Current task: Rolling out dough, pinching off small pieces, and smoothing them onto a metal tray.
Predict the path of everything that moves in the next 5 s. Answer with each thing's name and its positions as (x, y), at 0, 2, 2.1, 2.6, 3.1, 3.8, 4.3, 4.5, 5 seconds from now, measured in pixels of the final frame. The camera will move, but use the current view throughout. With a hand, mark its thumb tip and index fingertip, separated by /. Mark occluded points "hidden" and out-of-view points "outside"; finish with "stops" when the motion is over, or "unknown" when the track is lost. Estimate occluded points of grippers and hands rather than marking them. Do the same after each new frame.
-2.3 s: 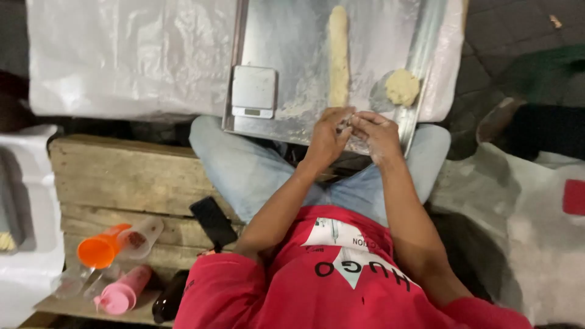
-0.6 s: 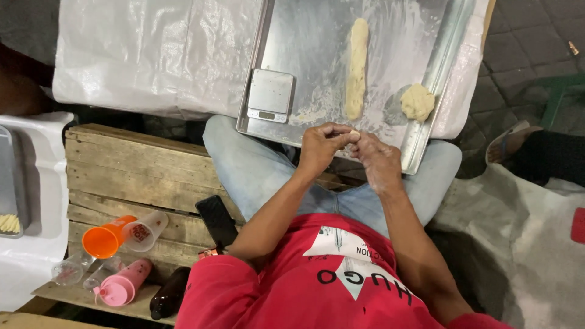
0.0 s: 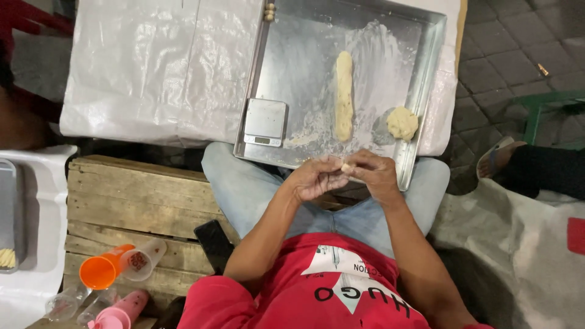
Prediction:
small dough piece: (347, 168) hidden hidden hidden (352, 155) (340, 142) (349, 138) (348, 136) hidden
left hand: (341, 164)/(343, 163) (362, 156)/(397, 106) (362, 163)/(389, 107) (355, 137)/(363, 100) (332, 123)/(366, 115) (303, 121)/(333, 107) (343, 146)/(350, 139) (347, 142)/(347, 138) (278, 36)/(280, 36)
right hand: (344, 171)/(347, 162) (376, 182)/(391, 109) (410, 167)/(426, 93) (394, 105)/(407, 76) (387, 109)/(406, 85) (338, 146)/(342, 135) (349, 146)/(350, 136) (352, 142)/(351, 134) (359, 134)/(356, 132)

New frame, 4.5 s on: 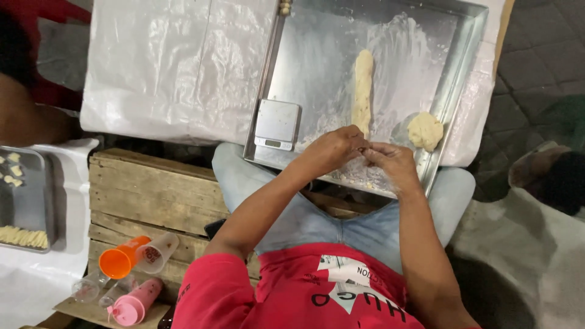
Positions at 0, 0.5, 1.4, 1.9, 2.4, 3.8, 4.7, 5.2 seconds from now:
small dough piece: hidden hidden hidden (361, 140) (365, 140) (360, 155) (282, 128) (359, 152)
left hand: (362, 154)/(361, 150) (294, 33)/(295, 33) (280, 16)/(284, 2) (352, 143)/(358, 128) (353, 148)/(362, 136) (357, 159)/(359, 148) (291, 125)/(288, 122) (359, 156)/(357, 148)
right hand: (367, 153)/(367, 144) (376, 143)/(374, 140) (374, 141)/(372, 140) (357, 148)/(369, 139) (362, 145)/(367, 138) (366, 152)/(365, 146) stops

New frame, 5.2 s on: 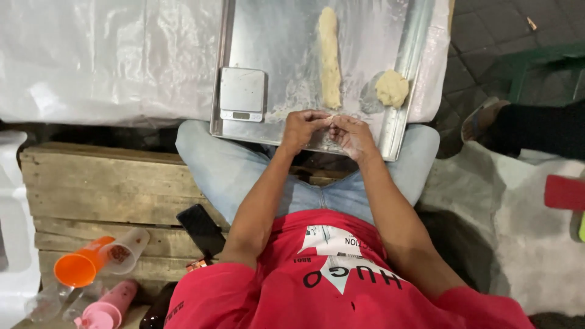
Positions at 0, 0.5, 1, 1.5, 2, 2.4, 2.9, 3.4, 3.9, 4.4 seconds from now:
left hand: (331, 122)/(329, 114) (331, 119)/(328, 114) (325, 115)/(324, 109) (323, 111)/(327, 118) (323, 114)/(322, 104) (321, 113)/(325, 101) (319, 105)/(321, 102) (333, 112)/(345, 99) (336, 114)/(329, 89) (309, 108)/(339, 80)
right hand: (334, 119)/(332, 119) (333, 118)/(333, 119) (330, 117)/(333, 115) (330, 118)/(332, 112) (326, 120)/(328, 109) (327, 120)/(327, 110) (327, 121)/(329, 108) (336, 121)/(342, 67) (316, 137)/(332, 73) (348, 134)/(347, 62)

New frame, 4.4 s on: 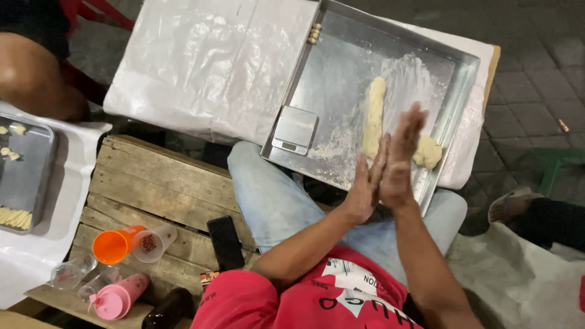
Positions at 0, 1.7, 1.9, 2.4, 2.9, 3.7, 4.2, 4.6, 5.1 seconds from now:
small dough piece: hidden hidden hidden (382, 178) (411, 186) (352, 136) (329, 116) hidden hidden
left hand: (365, 144)/(390, 129) (355, 133)/(381, 114) (351, 131)/(383, 121) (364, 144)/(399, 138) (389, 153)/(430, 141) (410, 169)/(418, 150) (343, 116)/(332, 105) (315, 48)/(316, 42) (309, 36)/(311, 30)
right hand: (395, 169)/(401, 116) (404, 133)/(430, 102) (401, 146)/(427, 113) (434, 143)/(462, 120) (464, 155)/(496, 121) (457, 124)/(480, 111) (385, 158)/(400, 149) (373, 162)/(388, 153) (373, 160)/(388, 150)

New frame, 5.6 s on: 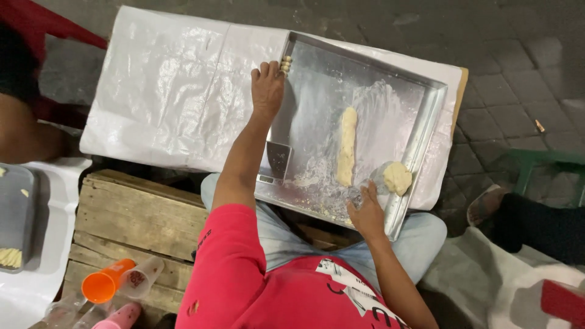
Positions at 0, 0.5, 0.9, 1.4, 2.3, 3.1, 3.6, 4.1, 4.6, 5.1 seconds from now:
small dough piece: hidden hidden (351, 182) (353, 184) (360, 195) (275, 167) (275, 163) (307, 194) (340, 208) (345, 222)
left hand: (275, 78)/(279, 72) (307, 127)/(306, 114) (334, 196)/(350, 177) (331, 197)/(351, 177) (348, 200)/(353, 183) (282, 166)/(279, 161) (271, 164)/(273, 157) (319, 195)/(316, 193) (341, 209)/(336, 208) (342, 219)/(340, 225)
right hand: (348, 201)/(364, 186) (351, 194)/(365, 184) (344, 187)/(354, 181) (348, 187)/(353, 183) (366, 199)/(365, 193) (358, 203)/(356, 203) (356, 203)/(355, 203) (338, 205)/(341, 196) (340, 216)/(345, 204) (344, 226)/(347, 213)

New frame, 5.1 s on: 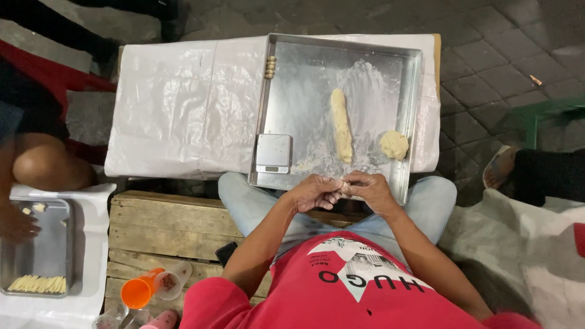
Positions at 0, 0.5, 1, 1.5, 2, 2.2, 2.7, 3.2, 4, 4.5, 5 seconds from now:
small dough piece: (345, 186) (345, 178) (347, 180) (354, 179) (352, 178) (357, 168) (350, 169) (346, 169) (349, 168) (359, 172) (345, 173)
left hand: (340, 183)/(340, 190) (346, 174)/(350, 173) (345, 172)/(357, 178) (352, 177)/(354, 180) (353, 168)/(356, 183) (343, 159)/(356, 175) (344, 165)/(354, 169) (347, 177)/(347, 172) (337, 172)/(334, 167) (336, 171)/(339, 169) (335, 161)/(342, 153)
right hand: (345, 190)/(345, 179) (348, 179)/(346, 169) (349, 180)/(348, 171) (348, 183)/(352, 165) (351, 182)/(351, 173) (354, 170)/(352, 163) (349, 172)/(351, 164) (345, 186)/(347, 168) (354, 176)/(351, 167) (354, 171)/(355, 164) (347, 175)/(359, 148)

